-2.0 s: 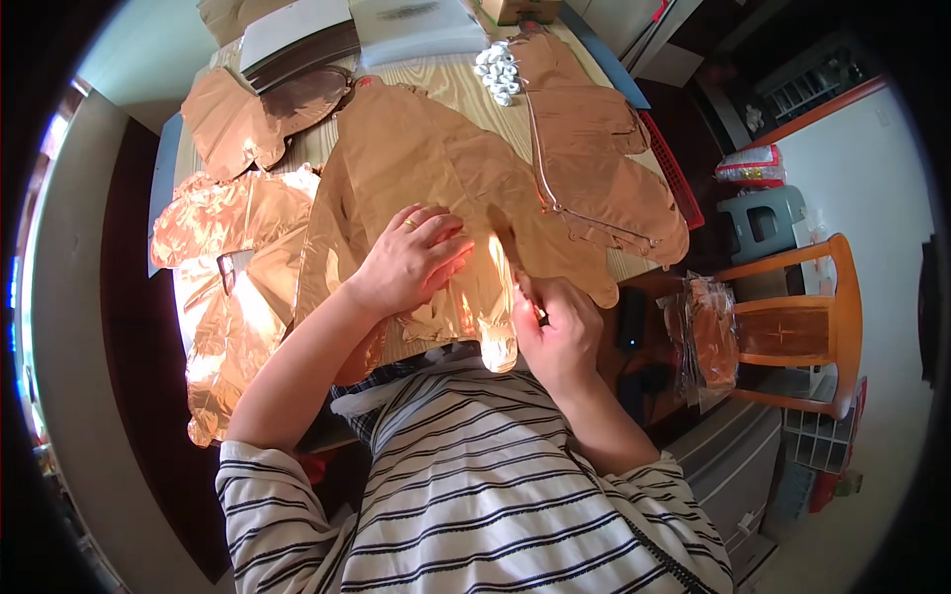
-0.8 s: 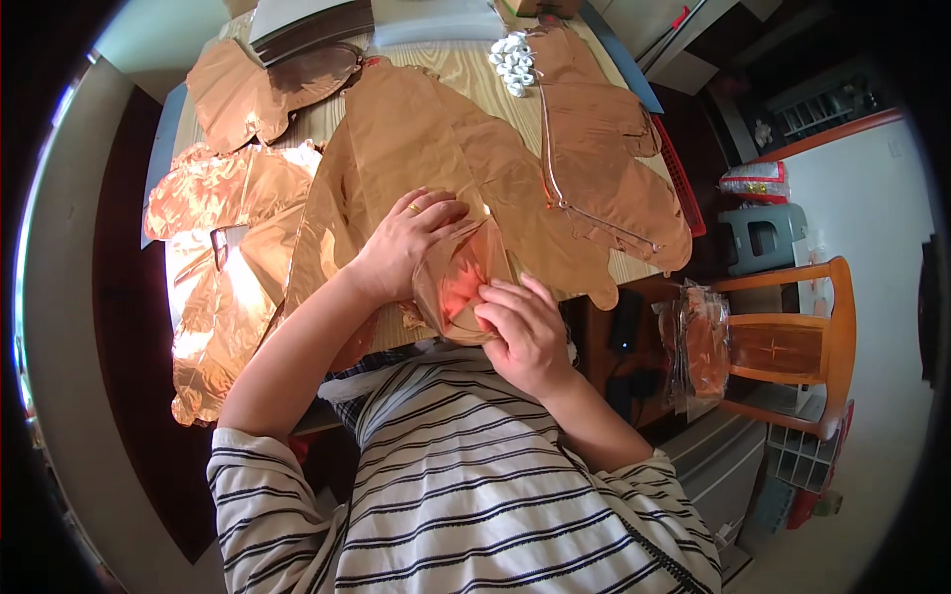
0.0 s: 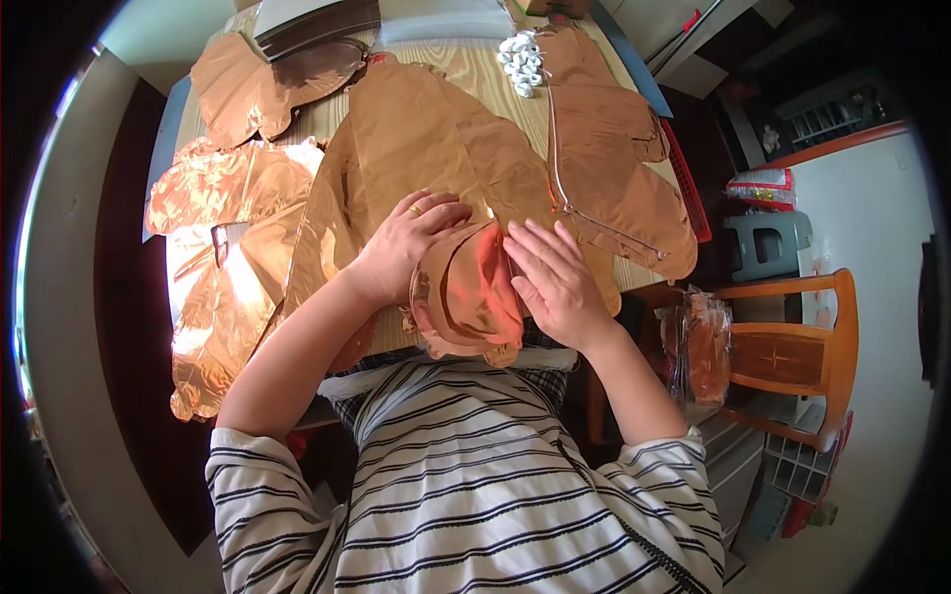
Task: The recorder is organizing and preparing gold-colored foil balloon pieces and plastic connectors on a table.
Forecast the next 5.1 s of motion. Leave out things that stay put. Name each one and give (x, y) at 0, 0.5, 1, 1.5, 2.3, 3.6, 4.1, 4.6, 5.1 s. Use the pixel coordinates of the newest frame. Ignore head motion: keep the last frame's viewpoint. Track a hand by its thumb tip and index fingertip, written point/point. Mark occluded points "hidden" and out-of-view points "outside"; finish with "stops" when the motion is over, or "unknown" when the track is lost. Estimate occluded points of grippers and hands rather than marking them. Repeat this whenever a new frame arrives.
left hand: (452, 278)/(471, 224) (447, 280)/(472, 221) (450, 283)/(473, 222) (446, 278)/(474, 222) (475, 267)/(501, 227) (476, 267)/(495, 238) (475, 262)/(495, 227) (450, 209)/(448, 169) (456, 211)/(451, 170)
right hand: (515, 281)/(510, 242) (506, 284)/(496, 243) (511, 289)/(497, 260) (508, 294)/(495, 251) (510, 298)/(491, 253) (519, 322)/(508, 296) (528, 329)/(513, 310) (524, 223)/(510, 202) (500, 143)/(514, 126)

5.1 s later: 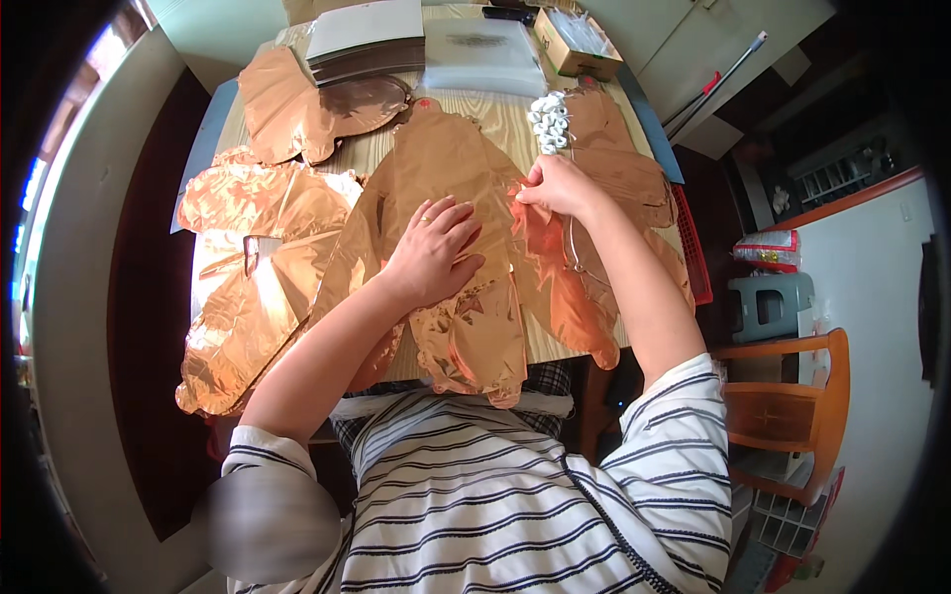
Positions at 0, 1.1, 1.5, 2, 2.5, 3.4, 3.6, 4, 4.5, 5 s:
large gold foil balloon: (464, 241) (456, 245) (455, 244) (454, 243) (438, 250) (456, 252) stops
left hand: (476, 259)/(477, 221) (480, 259)/(476, 225) (478, 256)/(473, 220) (430, 250)/(431, 224) (388, 278)/(396, 257) (499, 292)/(495, 218) (486, 298)/(483, 228) (482, 301)/(479, 232) unknown
right hand: (522, 199)/(537, 184) (499, 219)/(490, 193) (497, 225)/(488, 191) (502, 225)/(494, 184) (502, 218)/(495, 179) (500, 221)/(487, 180) (496, 222)/(488, 179) (581, 256)/(600, 264) (583, 337)/(598, 343) (586, 334)/(600, 342)

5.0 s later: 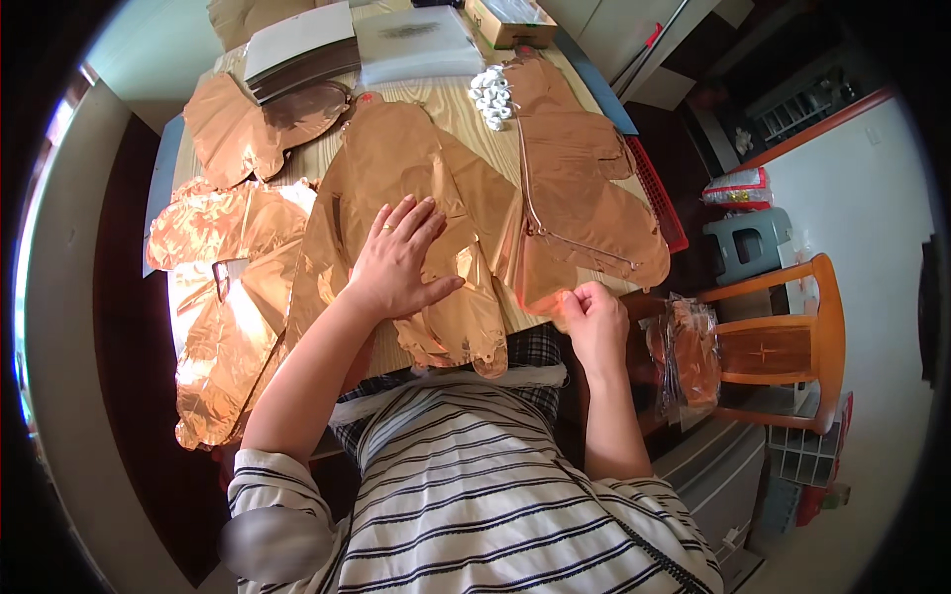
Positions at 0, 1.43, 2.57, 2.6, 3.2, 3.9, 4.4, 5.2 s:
large gold foil balloon: (423, 235) (412, 233) (409, 237) (408, 237) (413, 237) (418, 237) (400, 245) (412, 244)
left hand: (456, 279)/(439, 213) (415, 289)/(419, 221) (396, 224)/(387, 185) (396, 223)/(388, 185) (455, 185)/(450, 153) (446, 167)/(438, 131) (370, 364)/(361, 311) (454, 354)/(479, 336)
right hand: (563, 295)/(579, 301) (461, 229)/(457, 189) (444, 248)/(450, 190) (444, 248)/(451, 190) (440, 253)/(452, 194) (472, 325)/(470, 255) (465, 267)/(455, 223) (479, 260)/(458, 230)

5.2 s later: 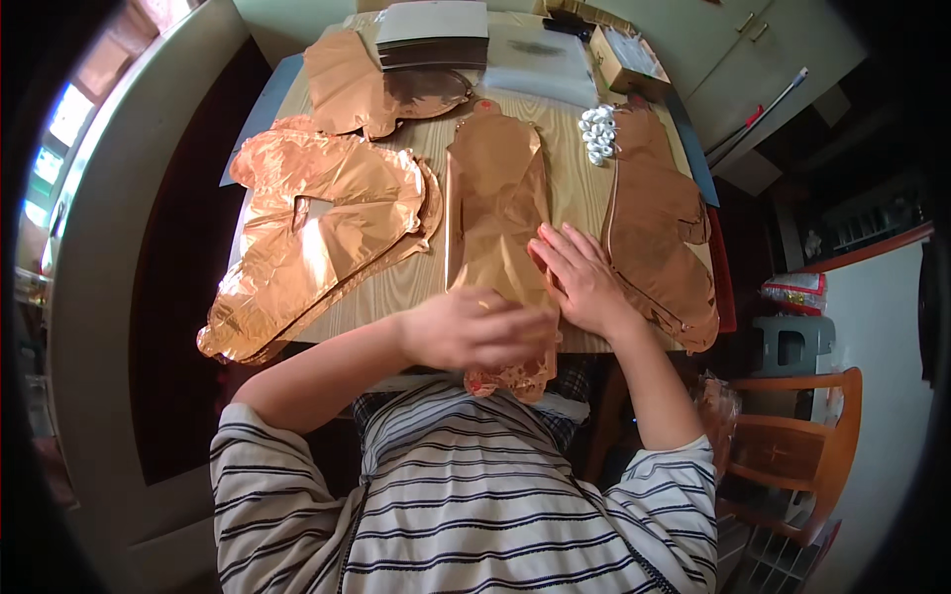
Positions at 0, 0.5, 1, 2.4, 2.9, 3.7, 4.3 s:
left hand: (504, 350)/(534, 340) (465, 283)/(477, 249) (458, 275)/(471, 245) (462, 281)/(473, 247) (461, 288)/(474, 250) (459, 257)/(464, 221) (467, 211)/(462, 173)
right hand: (549, 278)/(539, 243) (548, 262)/(544, 237) (499, 292)/(496, 268) (546, 275)/(540, 251) (542, 284)/(539, 257) (459, 344)/(461, 310) (497, 309)/(496, 283)

